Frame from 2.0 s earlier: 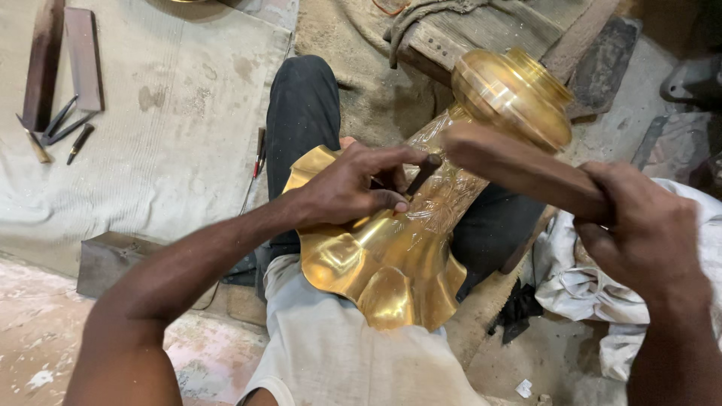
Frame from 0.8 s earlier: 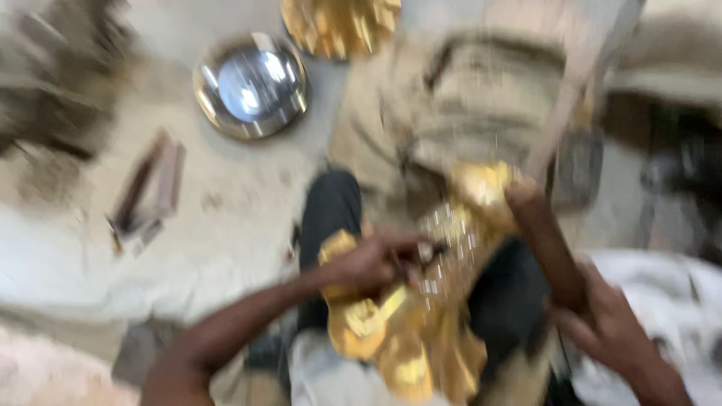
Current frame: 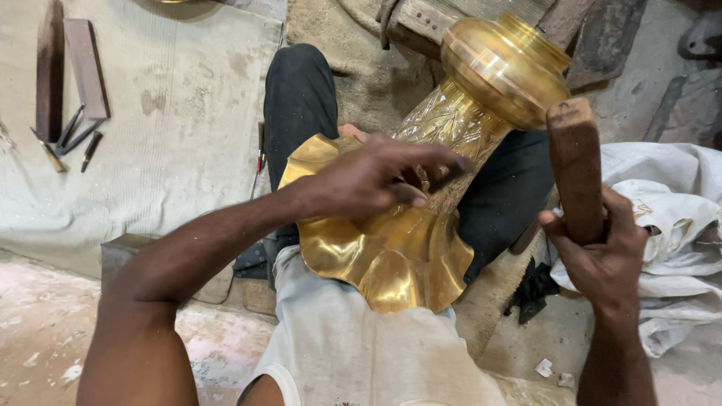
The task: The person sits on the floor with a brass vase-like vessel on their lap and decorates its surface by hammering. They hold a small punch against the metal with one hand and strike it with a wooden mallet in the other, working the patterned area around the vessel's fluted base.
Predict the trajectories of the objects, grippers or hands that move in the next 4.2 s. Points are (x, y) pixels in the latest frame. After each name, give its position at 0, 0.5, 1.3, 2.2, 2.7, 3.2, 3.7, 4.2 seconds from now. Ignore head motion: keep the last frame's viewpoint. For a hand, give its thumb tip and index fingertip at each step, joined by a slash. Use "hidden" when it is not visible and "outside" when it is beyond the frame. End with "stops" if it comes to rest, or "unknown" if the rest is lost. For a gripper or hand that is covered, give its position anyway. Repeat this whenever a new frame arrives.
small metal punch: (444, 180) (457, 193) (451, 185) (453, 184) (458, 201) (470, 163) (482, 220) (480, 212)
wooden mallet stick: (578, 175) (531, 197) (624, 164) (548, 177) (531, 214) (579, 272) (633, 233) (594, 230)
left hand: (430, 202)/(469, 171) (428, 199)/(484, 175) (427, 203)/(465, 165) (432, 206)/(463, 169) (431, 207)/(475, 185) (450, 198)/(494, 162) (448, 216)/(505, 208) (450, 216)/(499, 201)
right hand: (543, 220)/(582, 194) (555, 235)/(567, 202) (569, 230)/(593, 211) (576, 236)/(569, 197) (534, 246)/(542, 227) (514, 230)/(539, 231) (533, 243)/(557, 240) (535, 243)/(555, 247)

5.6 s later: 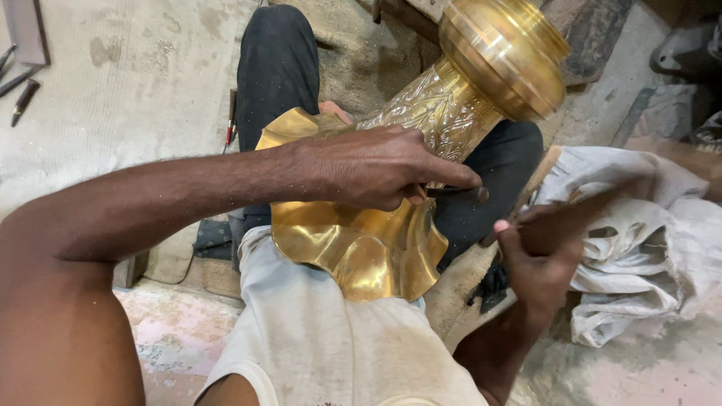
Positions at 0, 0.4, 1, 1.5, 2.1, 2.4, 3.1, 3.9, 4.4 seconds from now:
small metal punch: (455, 194) (452, 192) (442, 187) (437, 186) (429, 182) (423, 178) (414, 172) (405, 163) (394, 154)
wooden mallet stick: (581, 214) (578, 222) (523, 218) (622, 229) (629, 228) (558, 228) (629, 212) (614, 204) (517, 193)
left hand: (425, 197)/(480, 184) (422, 196)/(475, 184) (415, 193)/(471, 182) (410, 191)/(467, 178) (399, 191)/(457, 173) (394, 188)/(449, 168) (388, 177)/(440, 160) (378, 173)/(429, 154) (374, 166)/(424, 143)
right hand: (502, 223)/(528, 220) (511, 233)/(531, 232) (513, 249)/(537, 244) (520, 247)/(542, 238) (536, 240)/(550, 237) (520, 246)/(550, 231) (516, 241)/(548, 233) (511, 232)/(549, 210) (533, 241)/(564, 212)

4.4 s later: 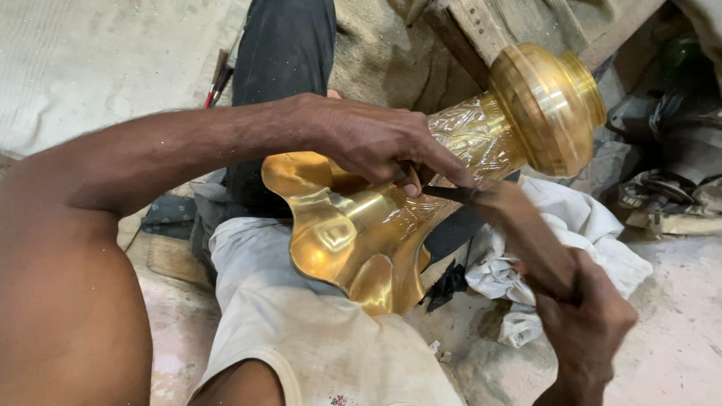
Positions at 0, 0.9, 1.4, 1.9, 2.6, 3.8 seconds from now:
engraved brass vase with fluted base: (440, 164) (440, 164) (440, 164) (440, 164) (440, 164) (443, 198)
small metal punch: (447, 193) (442, 175) (437, 164) (432, 154) hidden (295, 152)
wooden mallet stick: (530, 239) (557, 224) (643, 205) (611, 181) (609, 191) (513, 262)
left hand: (422, 199)/(482, 191) (418, 192)/(480, 167) (413, 186)/(472, 156) (410, 179)/(465, 144) (355, 76)/(359, 2) (319, 179)/(299, 137)
right hand: (528, 279)/(562, 261) (535, 262)/(585, 247) (540, 246)/(568, 243) (540, 244)/(589, 219) (531, 230)/(558, 235) (527, 192)/(483, 164)

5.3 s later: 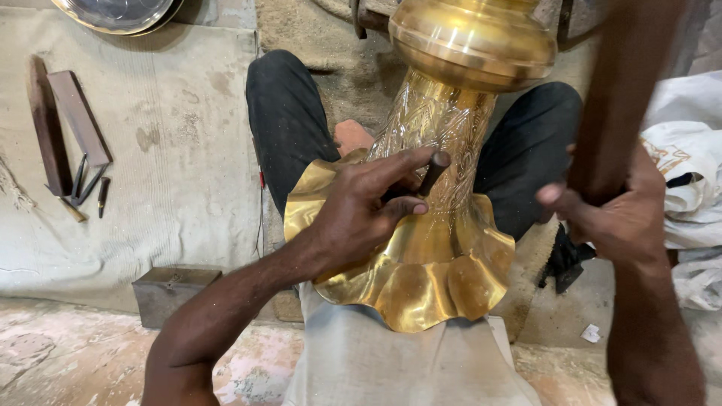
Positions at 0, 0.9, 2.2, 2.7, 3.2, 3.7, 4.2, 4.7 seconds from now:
small metal punch: (432, 175) (418, 148) (346, 131) (434, 178) (440, 175) (456, 184) (440, 176) (434, 182)
wooden mallet stick: (620, 96) (576, 101) (615, 110) (627, 116) (603, 112) (572, 120) (553, 110) (489, 154)
left hand: (427, 206)/(445, 156) (422, 185)/(430, 133) (365, 177)/(352, 104) (435, 209)/(447, 162) (431, 206)/(461, 157) (429, 196)/(480, 158) (426, 196)/(449, 153) (414, 209)/(425, 186)
right hand: (545, 186)/(579, 154) (537, 176)/(578, 138) (533, 182)/(566, 182) (535, 183)/(565, 185) (521, 195)/(559, 188) (526, 189)/(559, 170) (546, 193)/(552, 149) (548, 203)/(549, 166)

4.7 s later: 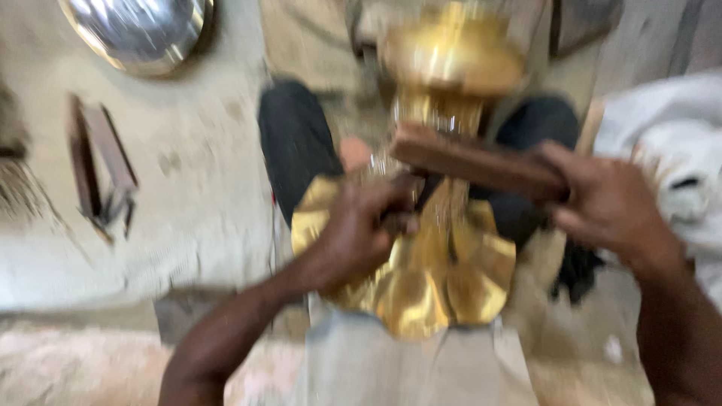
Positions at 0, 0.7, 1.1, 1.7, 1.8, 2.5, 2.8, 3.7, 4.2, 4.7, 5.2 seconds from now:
small metal punch: (426, 192) (430, 204) (437, 213) (423, 213) (414, 189) (427, 188) (441, 199) (440, 204) (443, 201) (439, 199) (436, 193)
wooden mallet stick: (479, 164) (481, 167) (482, 175) (535, 170) (569, 168) (566, 154) (536, 160) (496, 186) (493, 173) (495, 170) (532, 155)
left hand: (410, 218)/(418, 195) (416, 237)/(437, 184) (421, 243)/(447, 198) (412, 238)/(446, 194) (412, 229)/(431, 168) (420, 226)/(440, 176) (433, 228)/(462, 189) (424, 211)/(446, 201) (432, 221)/(457, 187) (429, 218)/(445, 196) (429, 219)/(444, 190)
right hand: (541, 208)/(540, 172) (521, 218)/(517, 178) (524, 223)/(517, 169) (504, 203)/(531, 178) (508, 197)/(542, 176) (513, 203)/(544, 190) (511, 203)/(543, 190) (532, 217)/(549, 179) (527, 218)/(536, 186) (532, 201)/(537, 182) (529, 199)/(537, 171)

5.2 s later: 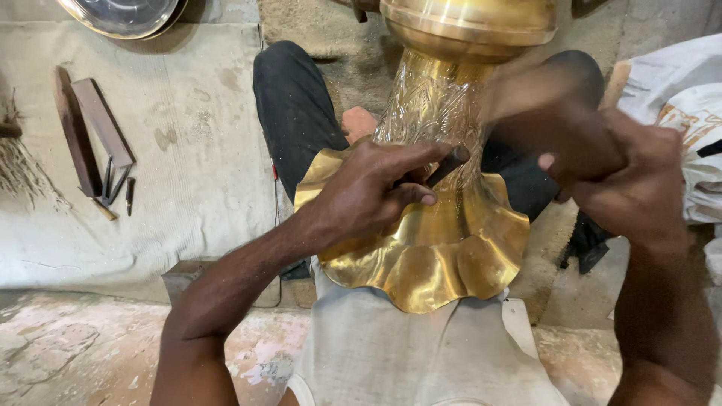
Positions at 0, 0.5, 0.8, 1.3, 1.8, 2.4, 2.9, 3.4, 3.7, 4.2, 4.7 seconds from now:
small metal punch: (446, 168) (441, 167) (436, 171) (436, 174) (416, 158) (409, 157) (411, 161) (415, 164) (417, 167) (427, 172) (445, 171)
wooden mallet stick: (553, 124) (602, 82) (491, 134) (488, 136) (473, 104) (460, 68) (470, 36) (471, 59) (459, 124) (473, 124) (487, 136)
left hand: (438, 196)/(454, 164) (437, 199)/(453, 154) (434, 196)/(449, 146) (436, 202)/(447, 156) (431, 185)/(424, 147) (430, 181)/(416, 145) (432, 184)/(422, 151) (432, 190)/(426, 159) (434, 192)/(427, 173) (443, 198)/(450, 164) (450, 184)/(456, 155)
right hand: (547, 173)/(557, 142) (540, 164)/(556, 148) (551, 166)/(560, 139) (561, 174)/(564, 150) (559, 139)/(560, 106) (572, 120)/(565, 94) (551, 126)/(538, 94) (536, 142)/(537, 120) (563, 139)/(555, 126) (571, 156)/(563, 129) (580, 150)/(572, 121)

